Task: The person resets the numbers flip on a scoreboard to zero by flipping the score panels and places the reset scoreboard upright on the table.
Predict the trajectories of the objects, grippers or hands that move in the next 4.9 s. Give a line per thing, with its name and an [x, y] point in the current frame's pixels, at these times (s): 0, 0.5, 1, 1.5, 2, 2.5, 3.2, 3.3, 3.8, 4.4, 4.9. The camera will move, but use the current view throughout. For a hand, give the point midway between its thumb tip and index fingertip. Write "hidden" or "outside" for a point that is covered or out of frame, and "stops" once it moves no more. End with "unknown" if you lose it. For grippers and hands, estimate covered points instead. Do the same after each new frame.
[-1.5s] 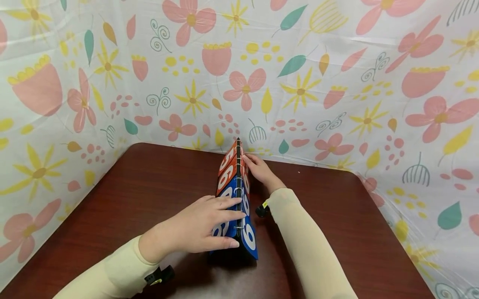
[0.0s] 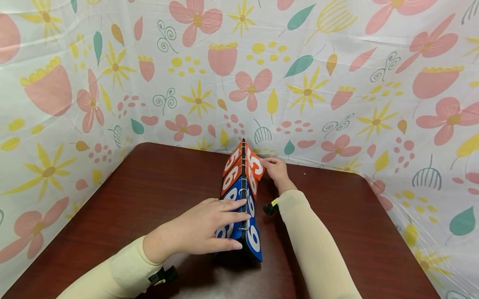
orange number card 5/4: [254, 163] [259, 160] [264, 154] [265, 137] [252, 127] [237, 127] [223, 161] [224, 163] [230, 166] [235, 159] [235, 159]
right hand: [269, 160] [275, 156] [282, 149] [285, 126] [263, 112] [242, 126] [237, 156] [237, 158] [241, 161] [235, 153] [253, 141]

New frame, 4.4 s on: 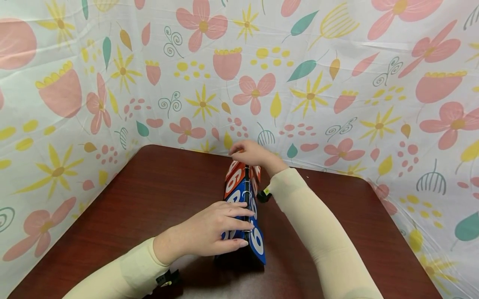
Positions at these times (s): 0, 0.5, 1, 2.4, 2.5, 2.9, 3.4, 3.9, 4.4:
orange number card 4/3: [253, 164] [253, 164] [252, 162] [260, 166] [260, 166] [262, 165] [268, 156] [268, 152] [268, 151]
right hand: [238, 155] [256, 143] [262, 159] [275, 170] [275, 170] [278, 168] [291, 154] [290, 148] [281, 149]

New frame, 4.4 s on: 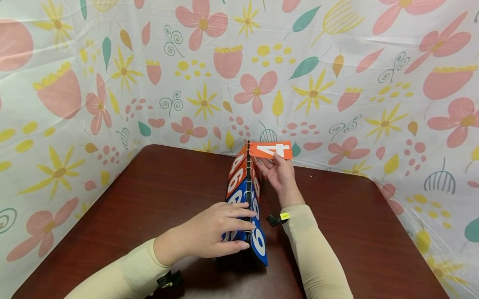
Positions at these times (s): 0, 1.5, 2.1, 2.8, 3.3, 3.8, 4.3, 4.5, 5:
orange number card 4/3: [270, 150] [235, 132] [229, 161] [238, 160] stops
right hand: [284, 148] [248, 141] [244, 154] [238, 148] [261, 147] [263, 161] [269, 166] [272, 168] [274, 168]

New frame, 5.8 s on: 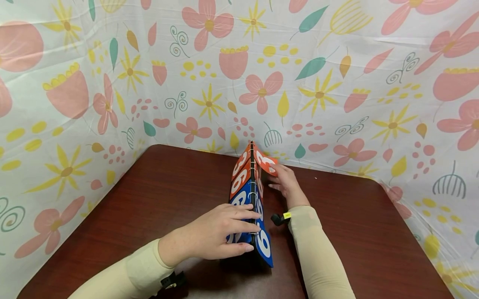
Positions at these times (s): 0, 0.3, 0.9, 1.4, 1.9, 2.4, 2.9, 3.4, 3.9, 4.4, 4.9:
orange number card 3/2: [265, 162] [270, 158] [273, 151] [273, 149] [274, 144] [271, 137] [253, 125] [231, 143] [236, 164] [241, 161] [241, 161]
right hand: [280, 163] [286, 161] [293, 148] [276, 149] [277, 147] [272, 143] [259, 139] [252, 149] [250, 154] [250, 149] [265, 158]

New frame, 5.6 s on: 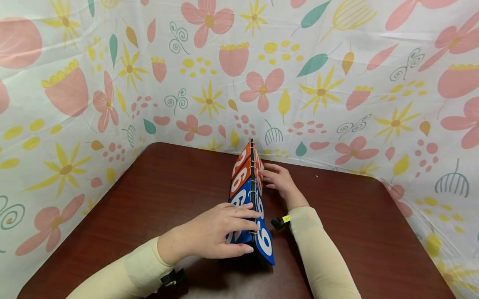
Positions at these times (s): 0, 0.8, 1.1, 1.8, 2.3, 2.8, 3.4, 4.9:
orange number card 2/1: [259, 162] [266, 163] [265, 164] [264, 155] [270, 150] [272, 136] [241, 129] [243, 159]
right hand: [270, 166] [283, 167] [281, 168] [281, 161] [293, 147] [286, 128] [246, 132] [260, 136]

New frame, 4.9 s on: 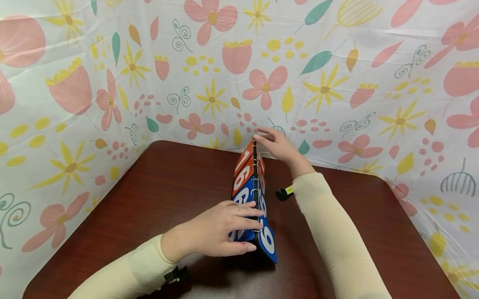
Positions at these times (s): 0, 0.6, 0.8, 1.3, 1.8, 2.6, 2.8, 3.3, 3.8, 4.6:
orange number card 1/0: [260, 160] [260, 160] [259, 160] [262, 162] [270, 156] [276, 143] [276, 141] [270, 131] [252, 131] [239, 163]
right hand: [263, 134] [271, 157] [271, 158] [278, 157] [297, 150] [304, 138] [294, 136] [274, 129] [257, 131] [249, 150]

